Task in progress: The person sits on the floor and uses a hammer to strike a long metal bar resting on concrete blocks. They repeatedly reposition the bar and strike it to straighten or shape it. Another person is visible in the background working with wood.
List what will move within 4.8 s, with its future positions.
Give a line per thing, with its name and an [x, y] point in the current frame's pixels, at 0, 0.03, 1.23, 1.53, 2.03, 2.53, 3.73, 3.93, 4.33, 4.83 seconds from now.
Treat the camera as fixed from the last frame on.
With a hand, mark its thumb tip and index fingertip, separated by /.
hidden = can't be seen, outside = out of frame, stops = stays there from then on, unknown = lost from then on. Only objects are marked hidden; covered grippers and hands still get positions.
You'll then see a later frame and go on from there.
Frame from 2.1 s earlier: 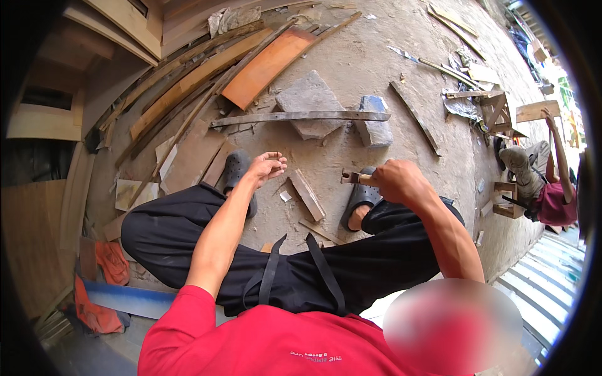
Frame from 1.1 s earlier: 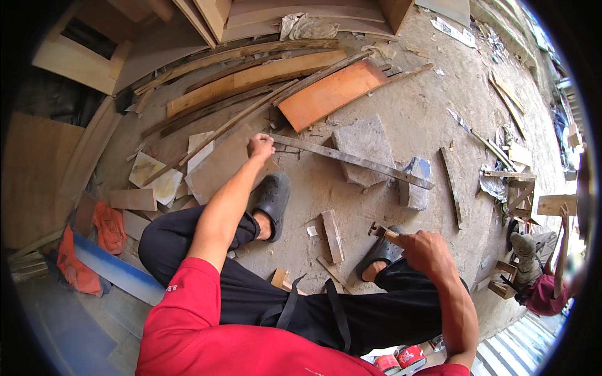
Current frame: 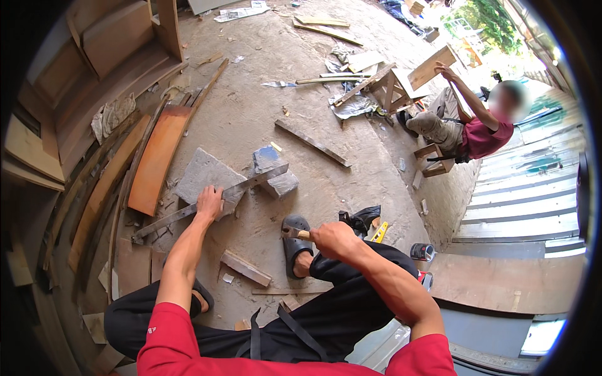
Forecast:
claw hammer with wooden handle: [303, 235] [304, 235] [277, 218] [268, 219] [292, 230] [306, 220] stops
long narrow gray-brown bar: [213, 201] [213, 200] [154, 212] [154, 235] [156, 244] [157, 242] [167, 238] [168, 239] [172, 231] [186, 222]
left hand: [223, 202]/[220, 190] [222, 202]/[219, 190] [103, 177]/[130, 152] [95, 199]/[126, 187] [96, 207]/[122, 203] [102, 206]/[130, 204] [95, 204]/[123, 196] [97, 207]/[120, 197] [130, 207]/[134, 204] [130, 213]/[137, 208]
right hand: [319, 241]/[321, 241] [320, 241]/[321, 242] [290, 230]/[300, 227] [271, 233]/[279, 236] [291, 233]/[293, 234] [311, 214]/[315, 219] [221, 272]/[219, 240] [213, 266]/[217, 248] [213, 263]/[217, 249] [217, 259]/[221, 248]

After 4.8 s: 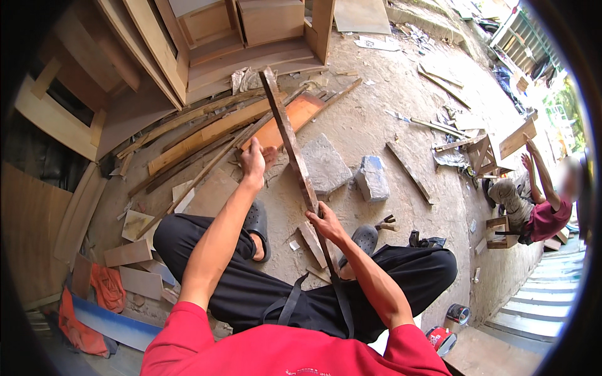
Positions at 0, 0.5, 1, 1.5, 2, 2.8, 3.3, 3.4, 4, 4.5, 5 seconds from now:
long narrow gray-brown bar: [301, 171] [290, 172] [295, 171] [328, 171] [332, 183] [329, 188] [325, 191] [321, 194] [317, 188] [301, 182] [295, 185]
orange rectangular wooden board: [290, 120] [290, 120] [290, 120] [290, 120] [290, 120] [275, 127] [245, 144] [240, 148] [242, 162] [241, 162] [224, 158]
left hand: [261, 140]/[266, 142] [292, 151]/[289, 152] [271, 131]/[269, 132] [247, 156]/[251, 169] [260, 162]/[262, 172] [260, 150]/[262, 151] [227, 169]/[225, 168] [225, 172]/[223, 170] [223, 189]/[223, 188] [220, 187]/[223, 187] [208, 192]/[210, 192]
right hand: [307, 213]/[312, 209] [295, 223]/[305, 204] [305, 222]/[314, 217] [324, 206]/[332, 206] [328, 213]/[336, 215] [319, 210]/[326, 209] [316, 222]/[323, 216] [313, 222]/[321, 214] [311, 218]/[320, 203] [304, 215]/[311, 195] [295, 222]/[304, 211]

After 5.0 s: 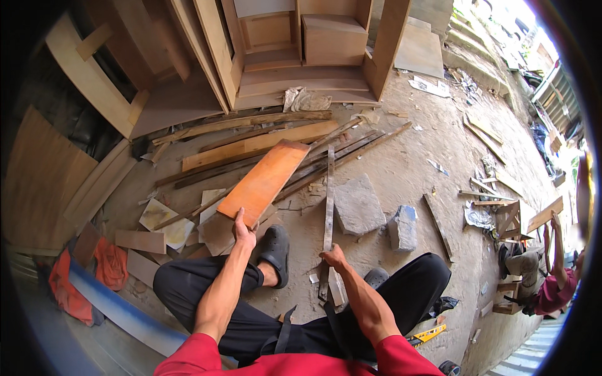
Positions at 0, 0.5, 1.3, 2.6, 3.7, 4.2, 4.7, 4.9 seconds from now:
long narrow gray-brown bar: [328, 222] [317, 227] [314, 239] [313, 207] [324, 163] stops
orange rectangular wooden board: [265, 181] [288, 178] [339, 191] [266, 188] [267, 184] [262, 186] stops
left hand: [240, 208]/[241, 208] [263, 207]/[266, 205] [275, 214]/[284, 210] [234, 213]/[235, 220] [225, 188]/[226, 198] [289, 195]/[281, 191] [288, 123]/[289, 128] [282, 111]/[281, 120]
right hand: [318, 255]/[329, 246] [313, 247]/[317, 248] [411, 208]/[398, 206] [310, 243]/[319, 243] [319, 169]/[323, 171] [334, 191]/[348, 180] [331, 196]/[338, 189] [332, 197]/[339, 190]

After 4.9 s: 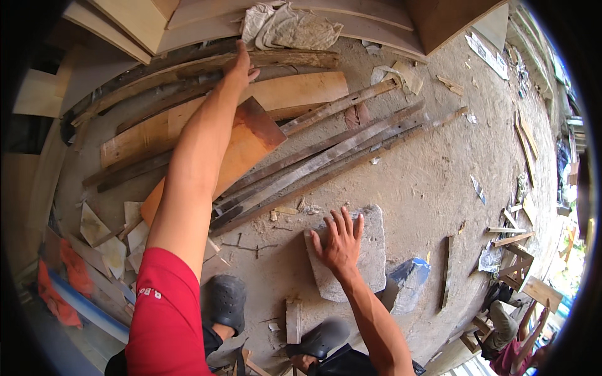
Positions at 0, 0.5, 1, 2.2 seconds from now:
long dark weathered wooden plank: [199, 67] [196, 59] [203, 127] [248, 288]
left hand: [243, 45]/[244, 57] [228, 45]/[231, 49] [213, 160]/[221, 160] [221, 300]/[255, 277]
right hand: [314, 233]/[329, 218] [311, 232]/[327, 217] [324, 293]/[337, 290] [353, 354]/[371, 357]

